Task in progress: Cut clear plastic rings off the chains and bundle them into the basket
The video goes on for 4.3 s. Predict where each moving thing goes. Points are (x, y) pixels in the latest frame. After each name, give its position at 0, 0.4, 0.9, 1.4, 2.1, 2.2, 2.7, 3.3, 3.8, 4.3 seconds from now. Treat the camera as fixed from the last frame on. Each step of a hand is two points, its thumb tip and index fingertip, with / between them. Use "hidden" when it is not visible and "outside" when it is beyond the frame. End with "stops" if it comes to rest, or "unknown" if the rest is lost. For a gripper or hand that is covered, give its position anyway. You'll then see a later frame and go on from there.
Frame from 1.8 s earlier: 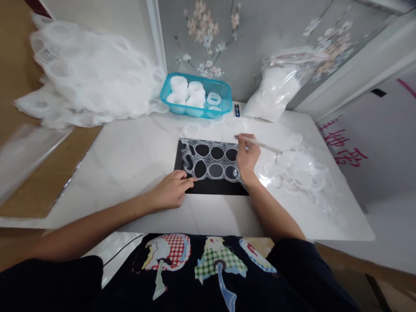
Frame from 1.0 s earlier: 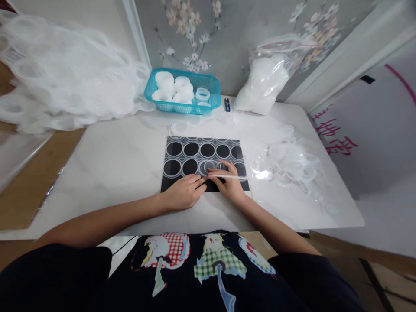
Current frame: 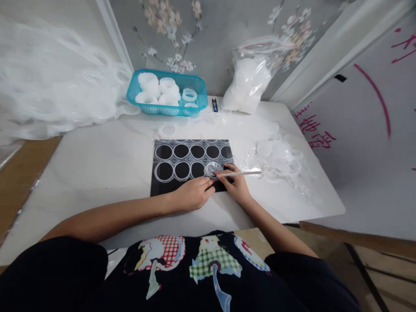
white craft knife: (239, 174) (239, 177) (278, 149) (248, 190) (221, 159) (188, 151) (177, 148) (201, 143) (197, 151) hidden
left hand: (209, 194)/(212, 190) (208, 195)/(212, 189) (203, 200)/(209, 195) (160, 186)/(160, 185) (162, 183)/(163, 175) (163, 182)/(163, 170) (163, 183)/(163, 171) (168, 186)/(166, 172) (181, 185)/(178, 169) (180, 190)/(179, 170)
right hand: (218, 175)/(214, 174) (218, 178)/(214, 176) (268, 141)/(264, 141) (229, 179)/(224, 176) (199, 161)/(196, 161) (172, 159)/(170, 159) (161, 160)/(161, 162) (187, 137)/(184, 139) (180, 158)/(179, 161) unknown

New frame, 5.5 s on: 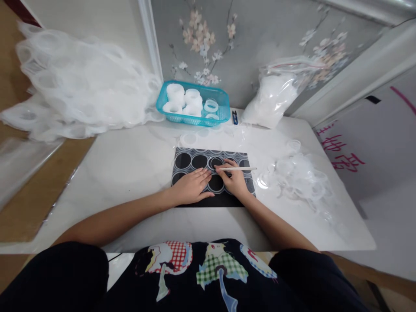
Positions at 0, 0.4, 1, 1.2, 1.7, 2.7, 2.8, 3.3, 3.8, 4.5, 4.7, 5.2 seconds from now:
white craft knife: (236, 169) (236, 168) (249, 164) (254, 162) (253, 169) (274, 161) (276, 160) (263, 170) (271, 176) (284, 185) (282, 189) (276, 192)
bunch of clear plastic rings: hidden hidden hidden hidden hidden hidden hidden hidden (249, 175) (279, 186) (278, 192) hidden
left hand: (214, 196)/(212, 177) (214, 196)/(211, 177) (214, 207)/(212, 178) (223, 197)/(219, 175) (229, 199)/(225, 178) (236, 197)/(229, 179) (240, 196)/(236, 175) (241, 195)/(238, 176) (239, 197)/(238, 177) (240, 210)/(240, 194) stops

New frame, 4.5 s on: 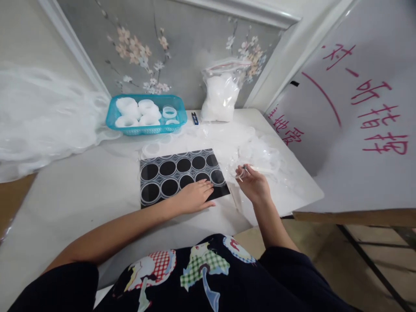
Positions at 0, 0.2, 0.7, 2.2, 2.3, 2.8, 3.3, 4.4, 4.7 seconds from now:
white craft knife: (245, 171) (243, 175) (241, 179) hidden (280, 155) (238, 167) (220, 180) (232, 152) (215, 159)
bunch of clear plastic rings: (242, 173) (241, 179) hidden hidden hidden (236, 178) hidden hidden (202, 168)
left hand: (215, 206)/(214, 191) (216, 205)/(216, 191) (216, 206)/(216, 191) (218, 212)/(219, 192) (217, 213)/(218, 193) (208, 211)/(206, 196) (207, 214)/(205, 197) (204, 221)/(203, 201) (187, 216)/(191, 205)
right hand: (244, 167)/(240, 169) (251, 171)/(243, 174) (222, 179)/(219, 181) unknown

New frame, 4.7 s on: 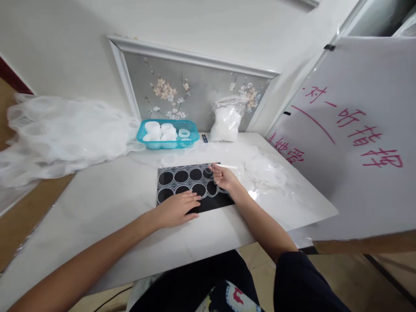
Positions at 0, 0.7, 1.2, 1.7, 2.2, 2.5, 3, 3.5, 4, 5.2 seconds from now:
white craft knife: (225, 166) (223, 170) (210, 180) (209, 185) (215, 179) (215, 182) (215, 176) (225, 167) (215, 183) (216, 164)
bunch of clear plastic rings: (214, 174) (212, 178) (205, 200) (202, 203) (204, 195) (205, 197) (208, 189) (210, 182) hidden (207, 178)
left hand: (199, 216)/(203, 207) (183, 207)/(185, 213) (185, 204)/(188, 191) (192, 199)/(190, 204) (181, 191)/(179, 201) (179, 194)/(178, 203) (203, 159)/(203, 168) (207, 181)/(208, 177) (195, 211)/(199, 208) (186, 204)/(193, 195)
right hand: (212, 163)/(214, 166) (216, 169)/(215, 169) (207, 186)/(207, 188) (207, 192)/(207, 194) (217, 191)/(216, 194) (215, 194)/(214, 198) (206, 178)/(207, 178) (206, 178)/(207, 177) (201, 193)/(201, 195) (204, 166)/(204, 169)

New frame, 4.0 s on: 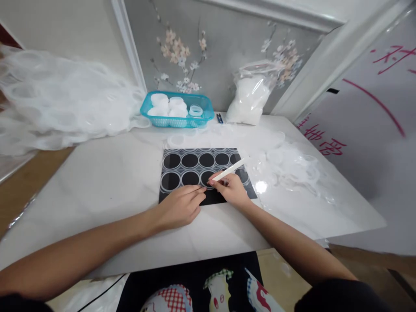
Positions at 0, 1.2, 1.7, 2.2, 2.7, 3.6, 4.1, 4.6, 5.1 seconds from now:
white craft knife: (227, 172) (232, 148) (210, 166) (212, 168) (209, 170) (214, 165) (209, 172) (208, 177) (246, 134)
bunch of clear plastic rings: hidden (218, 165) (198, 187) (199, 188) (195, 191) hidden hidden hidden hidden
left hand: (200, 202)/(205, 198) (191, 194)/(200, 184) (183, 190)/(187, 184) (179, 188)/(178, 182) (176, 186)/(176, 181) (178, 200)/(188, 196) (180, 206)/(189, 200) (181, 206)/(190, 201) (175, 213)/(189, 203)
right hand: (210, 182)/(209, 183) (215, 149)/(216, 153) (200, 171)/(203, 172) (204, 170)/(204, 171) (197, 174)/(199, 177) (193, 180)/(192, 179) (190, 186)/(188, 188) (191, 189)/(187, 191) (218, 137)/(216, 140)

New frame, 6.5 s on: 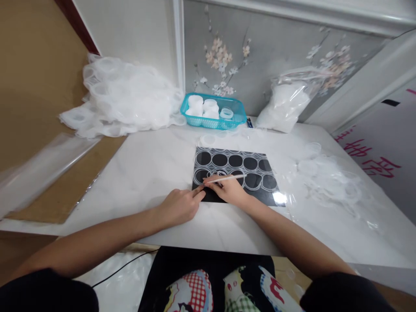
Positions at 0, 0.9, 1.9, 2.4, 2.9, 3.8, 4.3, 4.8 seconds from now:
white craft knife: (224, 179) (265, 137) (286, 130) (264, 151) (269, 147) (230, 157) hidden hidden
bunch of clear plastic rings: (220, 179) (234, 159) (245, 151) (239, 166) (232, 151) (209, 149) (221, 158) (222, 163)
left hand: (194, 201)/(202, 195) (222, 163)/(230, 143) (240, 155)/(244, 148) (240, 178)/(257, 152) (221, 148)/(220, 154) (220, 130)/(213, 141) (211, 151)/(220, 143) (220, 153)/(233, 152)
right hand: (208, 184)/(202, 186) (237, 152)/(233, 155) (253, 148)/(249, 151) (266, 175)/(252, 174) (249, 180)/(241, 179) (228, 175)/(229, 178) (227, 157)/(215, 168) (229, 151)/(216, 174)

